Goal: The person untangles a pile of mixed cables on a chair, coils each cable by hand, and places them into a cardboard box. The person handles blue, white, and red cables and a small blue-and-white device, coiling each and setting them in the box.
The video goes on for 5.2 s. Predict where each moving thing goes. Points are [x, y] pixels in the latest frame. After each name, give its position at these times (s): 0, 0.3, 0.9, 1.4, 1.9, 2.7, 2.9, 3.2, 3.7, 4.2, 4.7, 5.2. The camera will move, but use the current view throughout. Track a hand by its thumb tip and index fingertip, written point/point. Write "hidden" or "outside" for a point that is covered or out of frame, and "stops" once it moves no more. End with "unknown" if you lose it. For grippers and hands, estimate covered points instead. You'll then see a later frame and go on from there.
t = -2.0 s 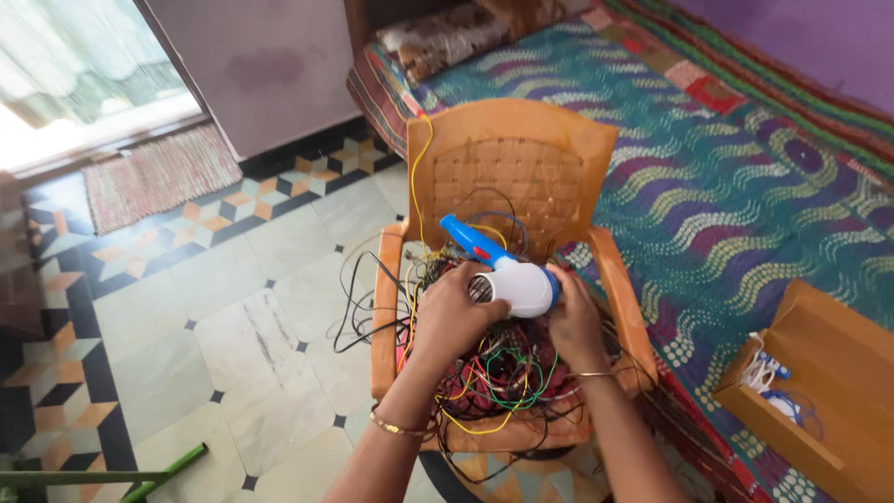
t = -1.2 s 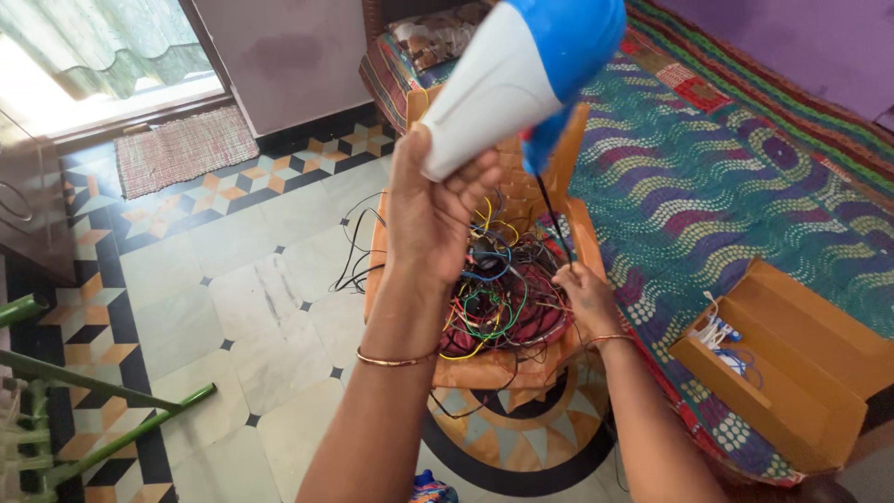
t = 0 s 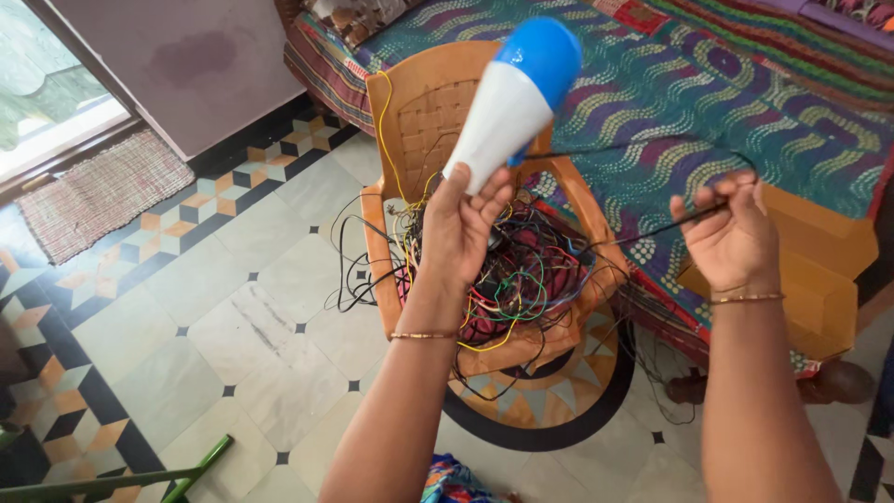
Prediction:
blue and white hair dryer: [514, 101] [403, 32] [517, 112] [488, 129] [546, 116] [548, 96] [520, 183] [590, 236] [532, 144] [624, 255] [520, 164] [574, 264]
left hand: [462, 168]/[476, 153] [366, 80]/[385, 57] [487, 165]/[490, 157] [468, 183]/[479, 176] [514, 172]/[519, 163] [511, 143]/[500, 126] [510, 210]/[488, 171] [550, 246]/[551, 208] [495, 179]/[476, 152] [563, 252]/[573, 218] [493, 203]/[473, 181] [534, 271]/[544, 238]
right hand: [710, 193]/[712, 193] [666, 246]/[668, 247] [679, 135]/[650, 151] [672, 171]/[657, 188] [632, 179]/[612, 189] [550, 234]/[540, 241] [588, 234]/[582, 234] [621, 187]/[613, 178] [573, 254]/[558, 241] [616, 193]/[601, 198] [554, 255]/[543, 253] [589, 224]/[587, 219]

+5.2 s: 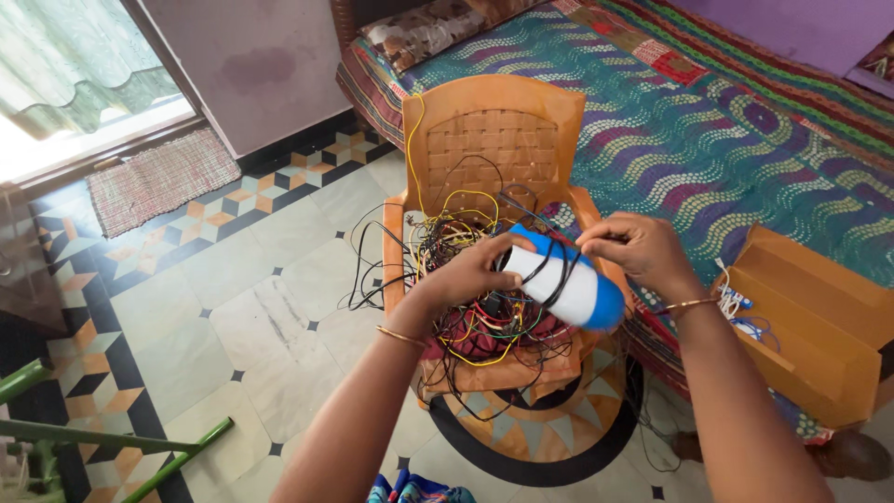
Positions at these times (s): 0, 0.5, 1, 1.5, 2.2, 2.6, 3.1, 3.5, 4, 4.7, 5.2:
blue and white hair dryer: [566, 284] [581, 266] [778, 356] outside [852, 342] [782, 301] [802, 320] [825, 289] [751, 295] [735, 292] [716, 305]
coiled white cable: [728, 299] [728, 299] [728, 299] [728, 299] [728, 299] [728, 299] [742, 282] [787, 284] [863, 286] stops
white paper sheet: hidden hidden hidden [739, 313] [739, 313] [739, 313] [739, 313] [764, 319] [772, 331] stops
left hand: [524, 285]/[538, 254] [518, 260]/[529, 248] [757, 397]/[735, 351] [819, 409]/[807, 365] [736, 291]/[740, 276] [738, 260]/[738, 242] [734, 312]/[720, 297] [754, 337]/[747, 330] [766, 293]/[762, 281] [734, 314]/[745, 292] [714, 329]/[731, 301]
right hand: [585, 247]/[584, 242] [632, 262]/[611, 252] [803, 355]/[759, 338] outside [865, 336]/[858, 328] [800, 297]/[785, 289] [810, 315]/[804, 309] [834, 287]/[828, 277] [758, 288]/[745, 287] [775, 356]/[792, 346] [746, 375]/[757, 361]

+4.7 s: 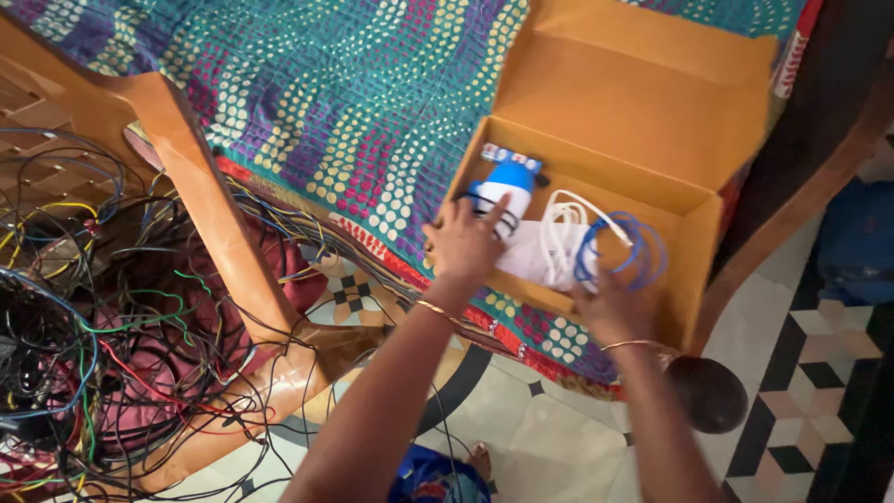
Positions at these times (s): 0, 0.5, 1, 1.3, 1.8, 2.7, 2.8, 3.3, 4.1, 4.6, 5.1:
blue and white hair dryer: [503, 196] [467, 238] [481, 230] [466, 233] [464, 251] stops
coiled white cable: [563, 235] [563, 235] [515, 276] [516, 266] [525, 284] [533, 262] [527, 251] [518, 266] [540, 294] stops
coiled blue cable: [622, 251] [622, 251] [622, 251] [622, 251] [622, 251] [587, 315] [556, 298] [545, 315] [565, 362] stops
open cardboard box: [608, 182] [596, 211] [577, 203] [573, 200] [580, 212] [591, 235] stops
white paper sheet: [538, 254] [538, 254] [538, 254] [501, 286] [498, 294] [535, 291] [531, 299] [521, 292] hidden hidden hidden
left hand: [496, 243]/[505, 198] [460, 289]/[470, 235] [474, 278]/[468, 239] [484, 306]/[449, 261] [472, 329]/[441, 279] [514, 307]/[520, 277] [508, 293]/[509, 266] [519, 310]/[514, 303] [516, 355]/[505, 287] unknown
right hand: [571, 288]/[603, 253] [525, 340]/[543, 306] [513, 268]/[534, 222] [503, 284]/[540, 236] [505, 311]/[542, 282] [542, 307]/[572, 278] [555, 311]/[578, 284] [563, 324]/[555, 280] [531, 360]/[561, 314] unknown

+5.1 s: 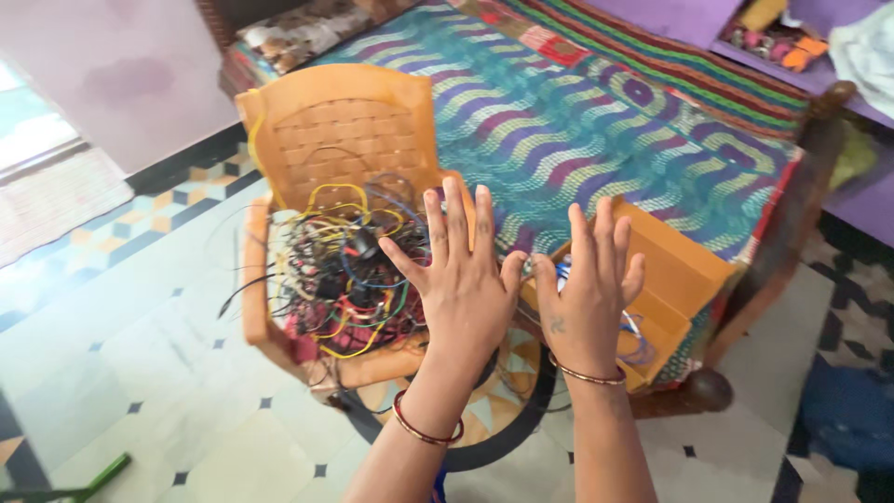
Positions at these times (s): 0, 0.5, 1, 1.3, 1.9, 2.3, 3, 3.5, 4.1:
red cable: [436, 283] [436, 283] [433, 280] [443, 289] [431, 295] [433, 282] [356, 191] [385, 158] [378, 124]
left hand: [518, 252]/[475, 189] [335, 268]/[315, 222] [350, 283]/[346, 249] [362, 292]/[357, 260] [352, 307]/[340, 286] [343, 313]/[330, 294] [338, 252]/[325, 219] [339, 108]/[345, 117] [297, 23]/[323, 16]
right hand: [537, 260]/[576, 208] [411, 271]/[432, 231] [446, 297]/[454, 285] [443, 298]/[456, 287] [432, 303]/[434, 298] [455, 258]/[451, 257] [369, 187]/[362, 183] [430, 232]/[426, 226] [359, 231]/[358, 227]

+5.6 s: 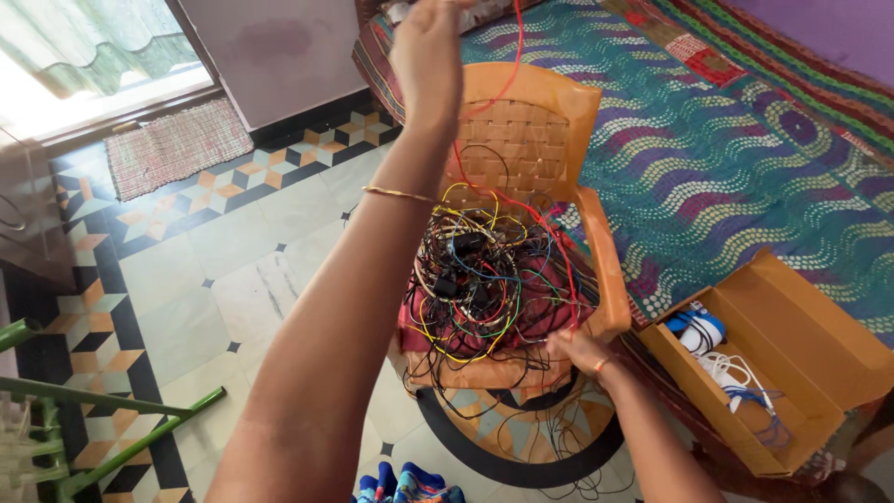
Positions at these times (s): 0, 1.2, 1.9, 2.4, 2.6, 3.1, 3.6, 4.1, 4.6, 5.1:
red cable: [510, 196] [594, 312] [548, 304] [558, 296] [599, 262] [595, 239] [634, 233] [547, 351] [521, 310] [580, 295]
left hand: outside/[461, 2] [558, 355]/[563, 328] [512, 299]/[524, 300] [566, 318]/[561, 315] [600, 302]/[590, 306] [551, 235]/[560, 230] [450, 262]/[447, 261] [432, 236]/[450, 257] [537, 280]/[546, 324] [558, 274]/[561, 301]
right hand: [551, 336]/[552, 354] [684, 267]/[662, 263] [544, 371]/[542, 375] [596, 367]/[606, 328] [614, 318]/[604, 303] [658, 298]/[710, 260] [814, 234]/[804, 231] [615, 315]/[619, 318] [572, 303]/[573, 302] [616, 275]/[590, 287]

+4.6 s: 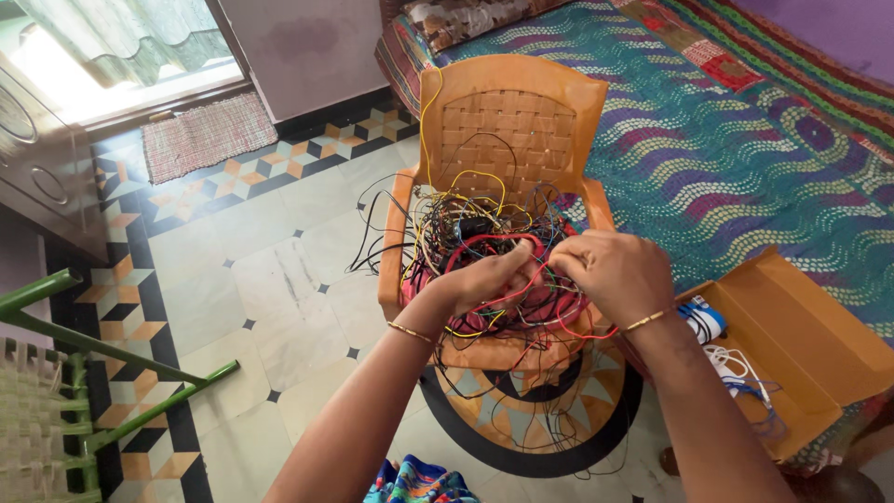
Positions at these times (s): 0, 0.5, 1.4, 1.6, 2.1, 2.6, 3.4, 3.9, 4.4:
red cable: [510, 265] [564, 251] [472, 189] [449, 175] [483, 210] [558, 266] [563, 274] [455, 166] [550, 256]
left hand: [527, 241]/[535, 285] [542, 227]/[545, 252] [413, 151]/[424, 160] [403, 148]/[406, 156] [450, 169]/[459, 180] [541, 218]/[548, 253] [534, 236]/[536, 257] [399, 144]/[409, 152] [541, 234]/[544, 259]
right hand: [555, 255]/[557, 256] [600, 235]/[577, 250] [575, 271]/[572, 267] [601, 269]/[597, 263] [554, 298]/[559, 308] [550, 245]/[556, 238] [608, 232]/[595, 252] [579, 300]/[576, 291] [549, 254]/[544, 248]

